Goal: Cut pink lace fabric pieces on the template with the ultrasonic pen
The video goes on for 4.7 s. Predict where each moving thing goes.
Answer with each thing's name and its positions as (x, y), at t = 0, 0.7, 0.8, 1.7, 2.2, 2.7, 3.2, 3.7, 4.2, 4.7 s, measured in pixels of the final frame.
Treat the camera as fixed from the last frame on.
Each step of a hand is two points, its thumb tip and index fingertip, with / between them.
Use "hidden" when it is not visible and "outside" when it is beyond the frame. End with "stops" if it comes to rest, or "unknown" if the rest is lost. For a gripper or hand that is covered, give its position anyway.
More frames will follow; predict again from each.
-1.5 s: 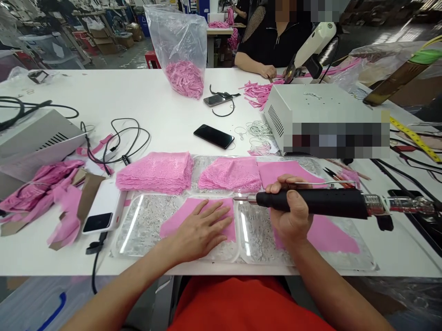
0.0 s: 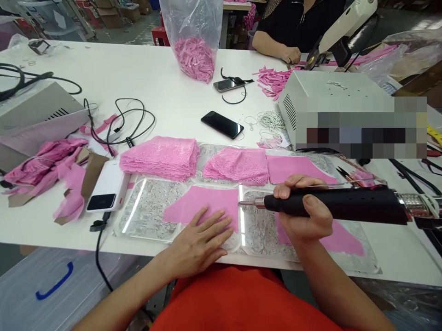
black ultrasonic pen: (342, 205) (338, 208) (339, 211) (437, 216) outside (421, 211) (417, 209) outside outside outside
left hand: (223, 250)/(234, 232) (223, 252)/(234, 235) (223, 254)/(235, 236) (243, 252)/(253, 240) (293, 248)/(296, 227) (297, 250)/(295, 226) (295, 250)/(295, 226) (290, 235)/(296, 217) stops
right hand: (305, 197)/(299, 189) (300, 200)/(295, 192) (304, 205)/(297, 196) (377, 206)/(366, 194) (400, 205)/(394, 192) (371, 200)/(368, 187) (359, 195)/(359, 192) outside outside outside

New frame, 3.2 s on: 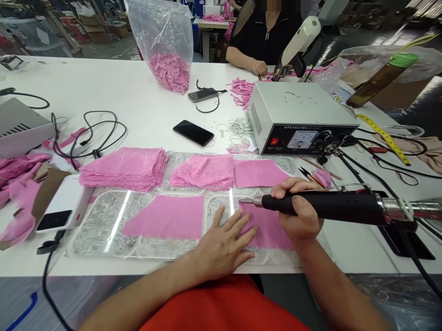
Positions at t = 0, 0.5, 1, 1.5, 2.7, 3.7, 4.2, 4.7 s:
black ultrasonic pen: (331, 207) outside (436, 238) (428, 236) (380, 223) (366, 220) (359, 218) (342, 221)
left hand: (255, 255)/(256, 231) (249, 240)/(256, 221) (249, 239)/(256, 220) (249, 240)/(255, 221) (251, 242)/(251, 221) unknown
right hand: (292, 197)/(293, 193) (397, 221)/(392, 208) (383, 219)/(379, 208) (379, 219)/(376, 211) (333, 211)/(332, 203) (323, 210)/(322, 201) (319, 209)/(319, 202) (306, 215)/(302, 205)

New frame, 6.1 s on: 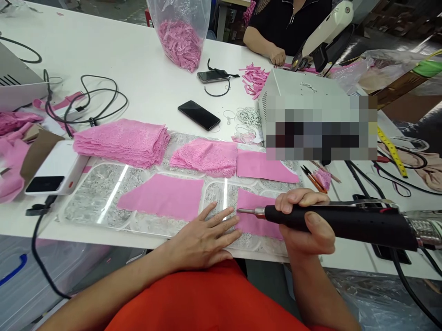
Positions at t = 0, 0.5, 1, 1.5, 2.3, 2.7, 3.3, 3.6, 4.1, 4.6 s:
black ultrasonic pen: (345, 222) outside outside outside outside outside outside outside outside outside
left hand: (232, 256)/(242, 233) (237, 228)/(248, 215) (238, 221)/(248, 206) stops
right hand: (307, 214)/(303, 206) (422, 244)/(410, 231) (408, 242)/(405, 231) (395, 234)/(395, 222) (401, 232)/(400, 223) (401, 229)/(398, 221) (398, 225)/(394, 219) outside/(441, 247) outside/(433, 252) (431, 258)/(425, 247)

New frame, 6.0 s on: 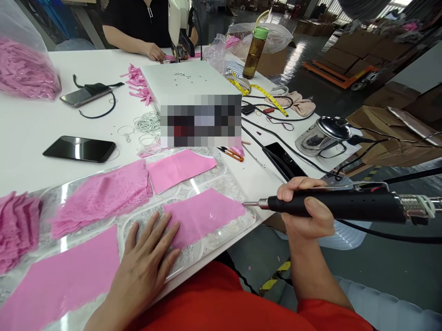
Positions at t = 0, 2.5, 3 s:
black ultrasonic pen: (344, 205) (255, 267) (255, 267)
layered pink fabric panel: (200, 215) (191, 220) (103, 244)
left hand: (173, 248)/(179, 224) (196, 193)/(199, 195) (62, 241)/(45, 255)

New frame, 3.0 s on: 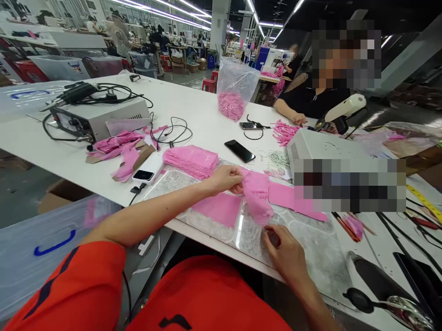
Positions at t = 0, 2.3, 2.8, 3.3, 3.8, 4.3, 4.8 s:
layered pink fabric panel: (218, 209) (207, 166) (188, 158) (192, 153) stops
pink lace piece: hidden hidden (238, 180) (238, 180) (238, 180) (241, 176) (212, 203)
right hand: (265, 231)/(265, 228) (237, 167)/(238, 173) (211, 156)/(210, 159) (223, 165)/(220, 163) (252, 191)/(251, 187) (253, 193)/(251, 193) (232, 223)/(224, 225)

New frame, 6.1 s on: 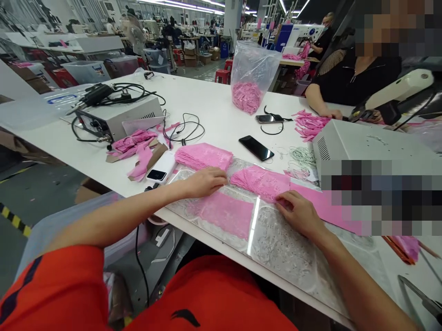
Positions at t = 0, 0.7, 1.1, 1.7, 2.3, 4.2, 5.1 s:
pink lace piece: (260, 181) (260, 181) (260, 181) (295, 191) (307, 243) (293, 238) (293, 238)
plain pink fabric piece: (325, 207) (325, 207) (325, 207) (325, 207) (325, 207) (321, 200) (310, 244)
left hand: (222, 186)/(227, 188) (253, 179)/(250, 182) (257, 178)/(257, 180) (280, 205)/(276, 203) (285, 252)/(295, 243) (311, 195)/(310, 188) (280, 240)/(276, 244)
right hand: (277, 203)/(275, 200) (280, 199)/(278, 202) (259, 187)/(259, 174) (322, 190)/(312, 194) (331, 254)/(334, 243) (325, 209)/(324, 206) (347, 276)/(332, 264)

